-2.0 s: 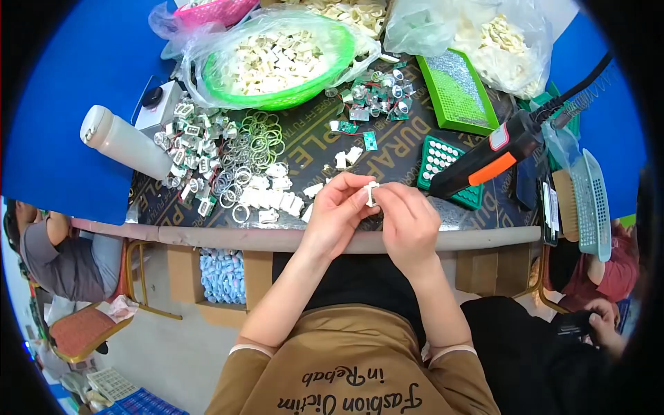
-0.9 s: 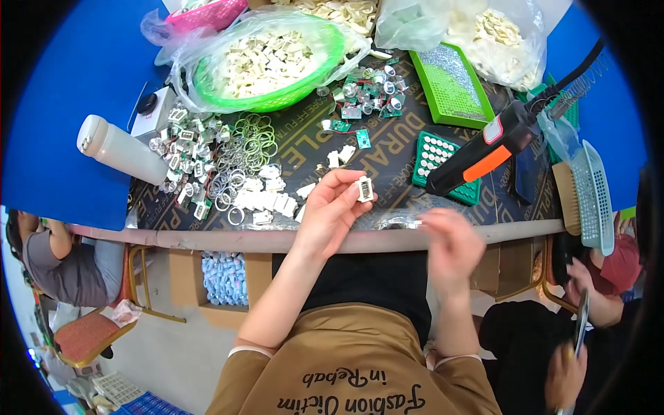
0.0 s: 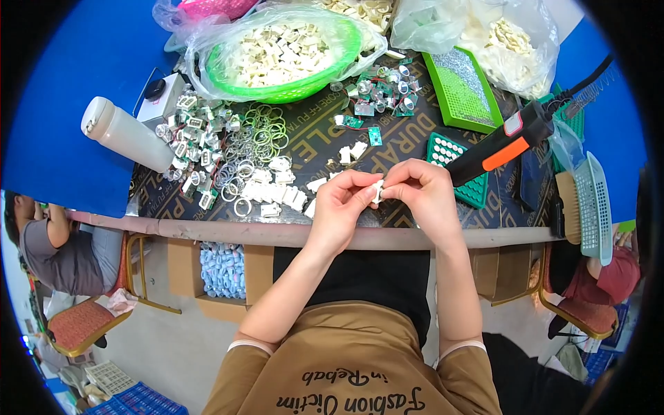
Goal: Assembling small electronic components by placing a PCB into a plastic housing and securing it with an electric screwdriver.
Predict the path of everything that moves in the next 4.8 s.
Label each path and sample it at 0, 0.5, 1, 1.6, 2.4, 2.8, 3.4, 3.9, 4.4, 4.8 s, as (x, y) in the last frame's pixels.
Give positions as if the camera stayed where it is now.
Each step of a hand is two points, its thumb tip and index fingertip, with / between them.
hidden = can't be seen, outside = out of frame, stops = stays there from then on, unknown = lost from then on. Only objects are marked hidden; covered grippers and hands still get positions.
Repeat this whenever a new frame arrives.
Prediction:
white plastic housing: (378, 191) (374, 189) (377, 192) (308, 199) (222, 209) stops
white plastic housing: (359, 149) (359, 149) (359, 149) (362, 158) (385, 203) (375, 191) (371, 193) stops
silver button battery: hidden hidden hidden hidden hidden hidden hidden hidden (515, 215) (373, 191)
left hand: (375, 187)/(380, 177) (370, 185)/(376, 177) (373, 190)/(378, 181) (328, 224)/(335, 214) (375, 200)/(385, 191) (364, 183)/(376, 175) stops
right hand: (390, 190)/(393, 187) (388, 189)/(388, 185) (379, 188)/(375, 179) (374, 165)/(367, 152) (489, 181)/(490, 176) (492, 183)/(491, 177) (386, 197)/(383, 188) (479, 186)/(478, 181) (502, 211)/(505, 207) (384, 195)/(382, 188)

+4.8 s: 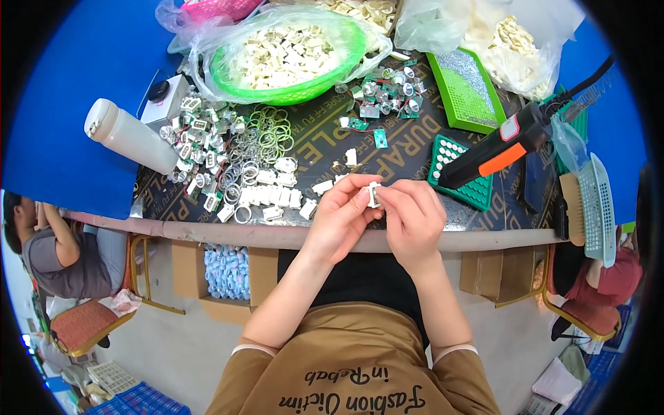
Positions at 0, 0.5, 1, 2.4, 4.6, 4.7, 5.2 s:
white plastic housing: (343, 179) (343, 179) (343, 179) (343, 179) (380, 192) (380, 190) (378, 196)
right hand: (388, 197)/(386, 191) (373, 228)/(375, 190) (485, 177)/(486, 172) (383, 193)/(380, 189) (490, 163)/(490, 158) (488, 162)/(490, 157) (399, 204)/(400, 202)

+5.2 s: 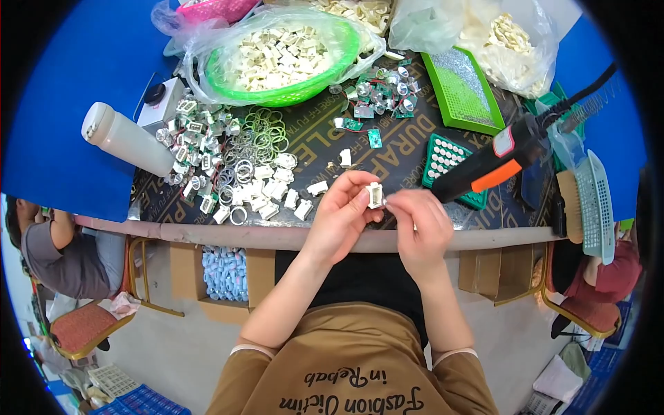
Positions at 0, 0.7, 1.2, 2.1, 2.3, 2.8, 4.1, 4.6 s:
white plastic housing: (375, 195) (372, 191) (373, 192) (375, 196) (368, 191) (346, 181) (356, 184) (361, 192)
left hand: (365, 190)/(375, 179) (361, 187)/(369, 179) (364, 188)/(373, 178) (365, 192)/(369, 183) (361, 187)/(367, 180) (332, 181)/(338, 167) (343, 183)/(348, 170) (350, 188)/(358, 176)
right hand: (395, 203)/(396, 201) (501, 178)/(502, 173) (496, 186)/(497, 184) (389, 196)/(386, 190) (371, 213)/(374, 187) (394, 177)/(385, 154) (480, 217)/(481, 217) (379, 193)/(375, 188)

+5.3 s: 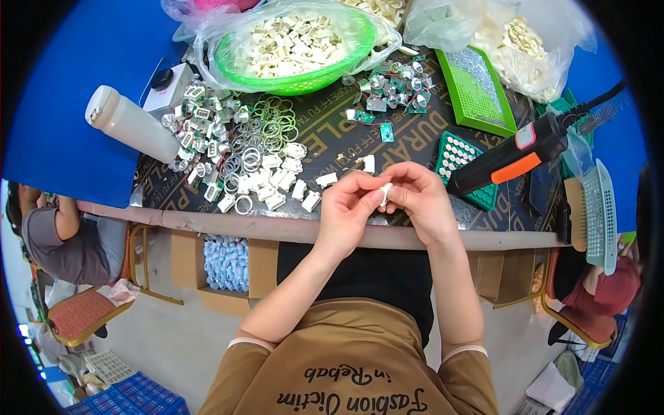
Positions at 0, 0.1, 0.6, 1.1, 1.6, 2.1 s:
white plastic housing: (368, 164) (368, 164) (368, 164) (368, 165) (377, 205) (366, 180)
left hand: (381, 191)/(386, 183) (378, 189)/(383, 181) (376, 192)/(377, 182) (264, 210)/(270, 199) (363, 214)/(358, 191) (357, 178)/(365, 164)
right hand: (386, 188)/(381, 175) (384, 189)/(378, 175) (386, 179)/(372, 172) (371, 175)/(368, 157) (382, 216)/(391, 187) (405, 212)/(408, 198)

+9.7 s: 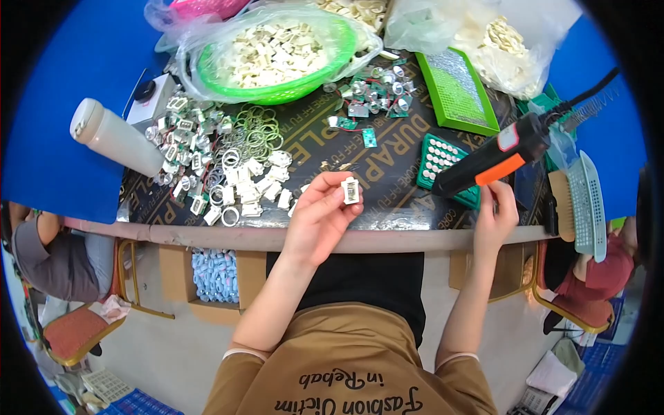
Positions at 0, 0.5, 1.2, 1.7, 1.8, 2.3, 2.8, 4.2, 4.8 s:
silver button battery: hidden hidden hidden hidden hidden (424, 211) (353, 192) hidden hidden
left hand: (337, 189)/(346, 175) (337, 191)/(345, 177) (340, 191)/(347, 177) (340, 188)/(349, 175) (338, 188)/(347, 174) (340, 187)/(348, 175) (341, 189)/(347, 175) (313, 203)/(320, 194) (317, 198)/(323, 177)
right hand: (484, 188)/(484, 183) (477, 163)/(477, 158) (363, 206)/(361, 190) (473, 169)/(473, 163) (470, 166)/(471, 159) (438, 207)/(440, 203) (367, 192)/(363, 185) (375, 203)/(368, 184) (393, 224)/(390, 218)

